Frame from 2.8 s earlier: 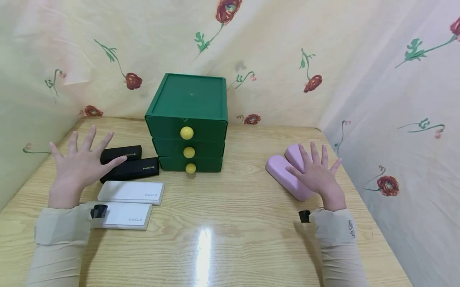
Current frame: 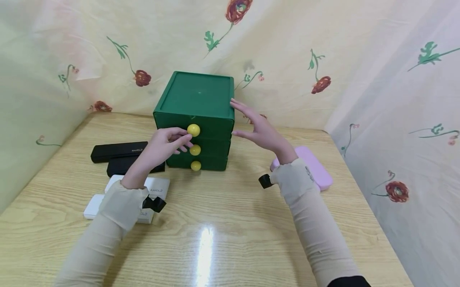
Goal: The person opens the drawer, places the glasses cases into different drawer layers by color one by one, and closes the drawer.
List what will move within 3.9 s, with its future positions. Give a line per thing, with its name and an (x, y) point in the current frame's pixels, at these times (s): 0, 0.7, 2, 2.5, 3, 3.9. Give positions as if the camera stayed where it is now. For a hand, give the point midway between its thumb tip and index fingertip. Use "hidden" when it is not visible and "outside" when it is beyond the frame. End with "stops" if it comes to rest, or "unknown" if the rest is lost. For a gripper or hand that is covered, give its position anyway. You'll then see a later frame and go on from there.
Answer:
green plastic drawer cabinet: (195, 116) (195, 116) (195, 116) (197, 115) (199, 116) (222, 122)
green drawer with yellow knob: (194, 127) (194, 127) (195, 126) (196, 126) (199, 127) (221, 133)
left hand: (199, 137) (204, 135) (206, 135) (207, 135) (209, 135) (231, 143)
right hand: (238, 118) (238, 113) (235, 112) (234, 114) (237, 116) (260, 123)

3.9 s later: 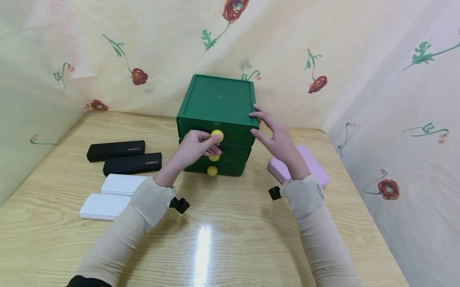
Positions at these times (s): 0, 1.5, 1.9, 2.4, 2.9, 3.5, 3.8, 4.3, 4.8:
green drawer with yellow knob: (218, 132) (226, 134) (226, 134) (226, 135) (225, 138) (225, 141) (225, 143) (225, 147) (226, 151)
left hand: (228, 142) (238, 144) (239, 144) (238, 145) (237, 148) (236, 152) (235, 154) (236, 159) (237, 169)
right hand: (257, 122) (270, 120) stops

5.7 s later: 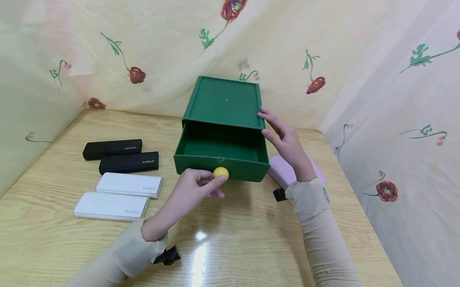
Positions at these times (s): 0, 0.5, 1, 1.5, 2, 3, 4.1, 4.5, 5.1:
green drawer with yellow knob: (222, 156) (220, 159) (219, 161) (219, 161) (219, 161) (221, 165) stops
left hand: (233, 182) (230, 190) (229, 194) (229, 196) (229, 195) (231, 203) (219, 198) (206, 195) (184, 190)

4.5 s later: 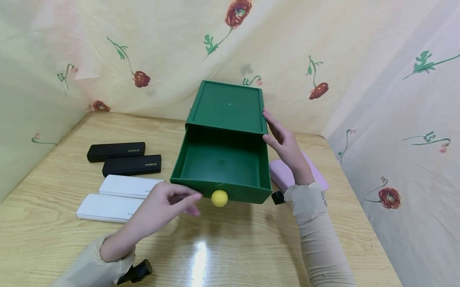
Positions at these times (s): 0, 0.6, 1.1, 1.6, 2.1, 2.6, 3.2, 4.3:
left hand: (208, 199) (187, 194) (173, 192) (161, 201) (150, 204) (144, 210) (136, 211) (136, 215)

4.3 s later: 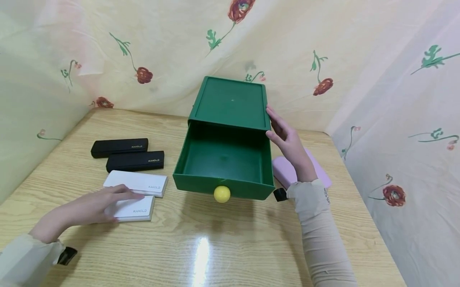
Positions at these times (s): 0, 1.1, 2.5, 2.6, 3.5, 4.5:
white glasses case: (117, 207) (114, 195) (123, 134) (127, 131) (188, 135) (233, 138)
left hand: (139, 211) (136, 197) (143, 138) (146, 136) (205, 137) (250, 144)

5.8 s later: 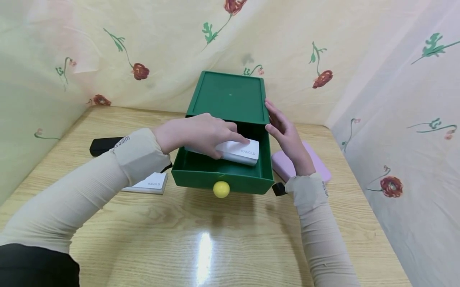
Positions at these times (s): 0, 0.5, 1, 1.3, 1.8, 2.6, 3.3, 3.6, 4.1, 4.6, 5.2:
white glasses case: (222, 147) (222, 151) (222, 150) (222, 150) (223, 149) (226, 142) (225, 140) stops
left hand: (243, 151) (243, 154) (241, 154) (235, 157) (234, 154) (237, 146) (238, 142) (238, 140) (238, 138) (236, 138) (228, 138)

